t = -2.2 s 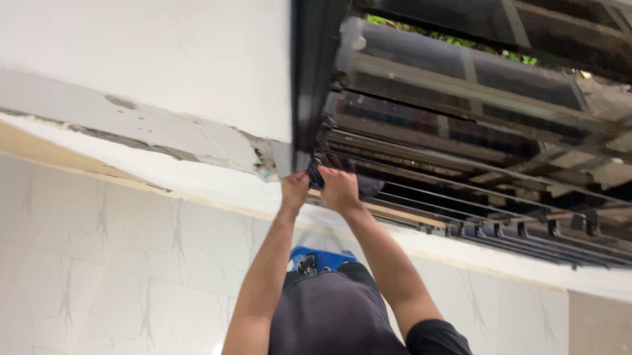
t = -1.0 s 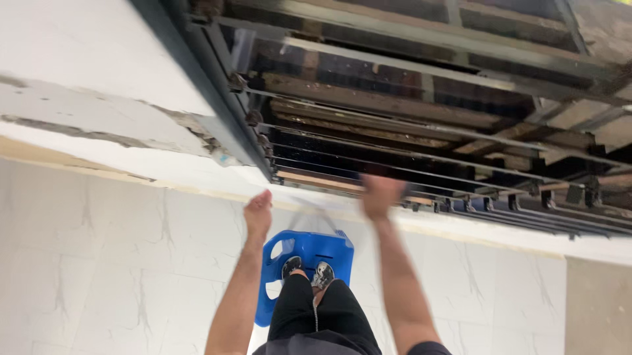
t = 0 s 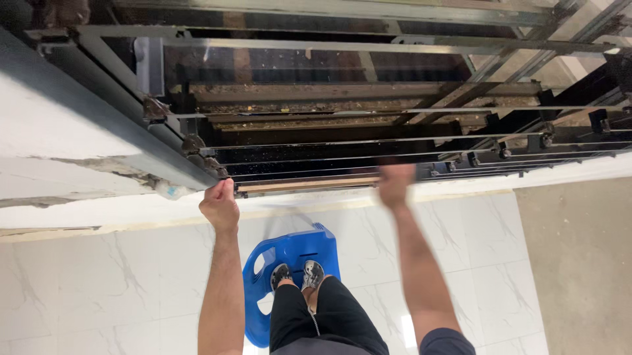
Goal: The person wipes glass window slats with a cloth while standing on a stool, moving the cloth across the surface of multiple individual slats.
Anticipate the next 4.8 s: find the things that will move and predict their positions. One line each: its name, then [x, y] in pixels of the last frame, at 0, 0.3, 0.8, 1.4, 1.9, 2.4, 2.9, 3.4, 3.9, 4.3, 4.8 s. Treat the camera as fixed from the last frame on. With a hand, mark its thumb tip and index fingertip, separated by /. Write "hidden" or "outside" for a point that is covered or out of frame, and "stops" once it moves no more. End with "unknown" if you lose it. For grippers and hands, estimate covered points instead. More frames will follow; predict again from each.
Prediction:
dark gray cloth with blue trim: [401, 172] [360, 176] [345, 172] [293, 177] [262, 176] [418, 170] [416, 168] [264, 178] [267, 177] [443, 164] [301, 181]
right hand: [378, 176]/[371, 169] [343, 178]/[339, 180] [334, 178]/[332, 179] [289, 185]/[274, 172] [253, 191]/[233, 173] [385, 169]/[387, 165] [378, 163]/[382, 160] [256, 190]/[238, 177] [265, 192]/[234, 169] [409, 171]/[409, 159] [288, 186]/[285, 178]

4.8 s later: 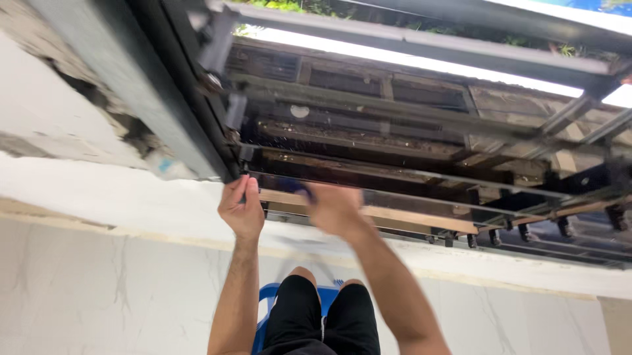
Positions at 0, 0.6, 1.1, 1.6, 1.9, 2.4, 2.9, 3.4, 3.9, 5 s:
dark gray cloth with blue trim: [326, 194] [324, 192] [385, 193] [350, 206] [302, 194] [313, 199] [311, 195] [358, 209] [450, 223] [341, 198]
left hand: [252, 179]/[248, 175] [248, 181]/[243, 175] [280, 272]/[277, 270] [310, 269]/[297, 259] [241, 190]/[237, 181] [245, 187]/[240, 178] [245, 185]/[242, 178] [245, 187]/[244, 179] [246, 190]/[246, 182] [240, 200]/[236, 192]
right hand: [309, 196]/[308, 187] [294, 199]/[289, 174] [339, 183]/[346, 183] [322, 211]/[311, 181] [280, 206]/[273, 177] [290, 211]/[285, 181] [281, 203]/[283, 178] [323, 201]/[317, 183] [423, 201]/[402, 201] [304, 198]/[313, 187]

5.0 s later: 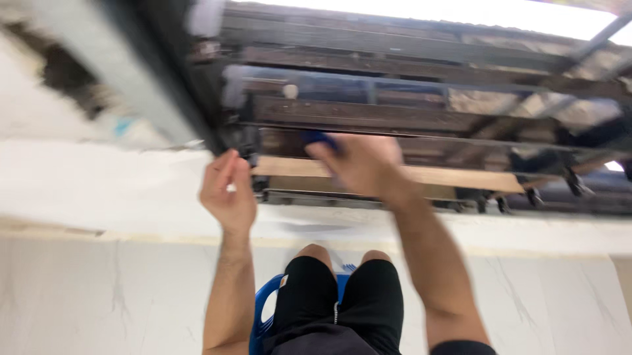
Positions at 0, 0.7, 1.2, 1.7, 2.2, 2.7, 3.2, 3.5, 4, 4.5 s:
dark gray cloth with blue trim: [355, 151] [332, 146] stops
left hand: [240, 164]/[234, 155] [261, 168]/[245, 156] [266, 167]/[251, 154] [269, 169]/[251, 155] [267, 166]/[253, 155] [268, 165]/[254, 154] [268, 161]/[252, 149] [270, 160]/[259, 151] [286, 192]/[249, 181] [387, 206]/[382, 181]
right hand: [315, 152]/[322, 144] [301, 181]/[316, 170] [300, 170]/[322, 170] [272, 249]/[295, 247] [279, 239]/[302, 235] [287, 241]/[311, 234] [287, 231]/[312, 227] [287, 193]/[308, 192] [451, 219]/[440, 220] [530, 213]/[501, 219]

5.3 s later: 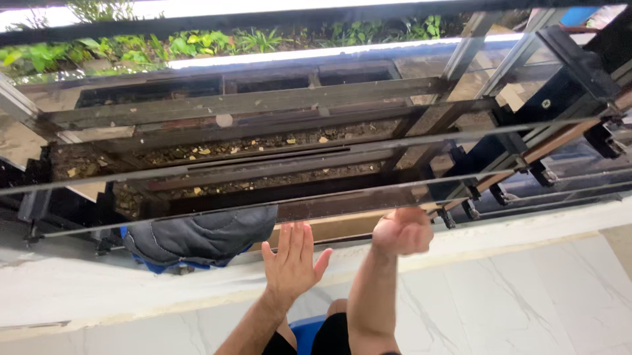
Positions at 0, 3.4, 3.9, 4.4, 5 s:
dark gray cloth with blue trim: [199, 238] [300, 199] [162, 231] [377, 200] [368, 205]
left hand: [328, 251]/[307, 227] [142, 225]/[144, 217] [142, 229]/[154, 224] [149, 230]/[151, 223] [148, 230]/[150, 223]
right hand: [419, 232]/[416, 240] [278, 195]/[286, 180] [164, 242]/[145, 210] [350, 200]/[360, 191] [350, 198]/[346, 189]

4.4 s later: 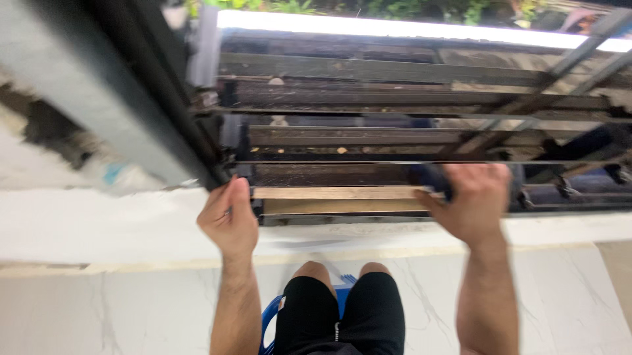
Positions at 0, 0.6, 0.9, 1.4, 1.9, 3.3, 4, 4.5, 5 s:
dark gray cloth with blue trim: [468, 182] [457, 185] [457, 184] [439, 185] [479, 178] [473, 180] [537, 187] [404, 179] [398, 173]
right hand: [429, 181]/[441, 173] [429, 178]/[430, 170] [418, 186]/[423, 168] [399, 192]/[408, 168] [435, 164]/[438, 165] [424, 169]/[431, 182] [458, 176]/[458, 173] [376, 182]/[381, 174] [369, 175]/[374, 160]

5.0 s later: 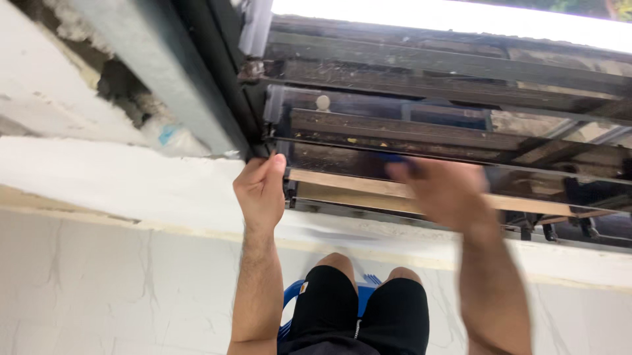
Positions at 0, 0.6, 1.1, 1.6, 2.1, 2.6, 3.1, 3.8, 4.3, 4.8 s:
dark gray cloth with blue trim: [436, 174] [567, 179] [439, 170] [537, 185] [531, 188] [540, 191] [520, 201] [616, 214] [464, 195] [329, 167]
left hand: [278, 159]/[282, 157] [285, 157]/[288, 155] [282, 154]/[287, 152] [285, 188]/[288, 183] [324, 178]/[330, 184] [255, 202]/[259, 196] [250, 167]/[254, 170] [252, 166]/[254, 166] [254, 162]/[255, 161] [252, 160]/[254, 158]
right hand: [404, 172]/[413, 157] [472, 165]/[480, 143] [403, 168]/[399, 155] [473, 167]/[489, 177] [467, 167]/[475, 172] [469, 177]/[496, 168] [472, 192]/[467, 190] [512, 184]/[511, 176] [415, 185]/[416, 187] [318, 174]/[317, 163]

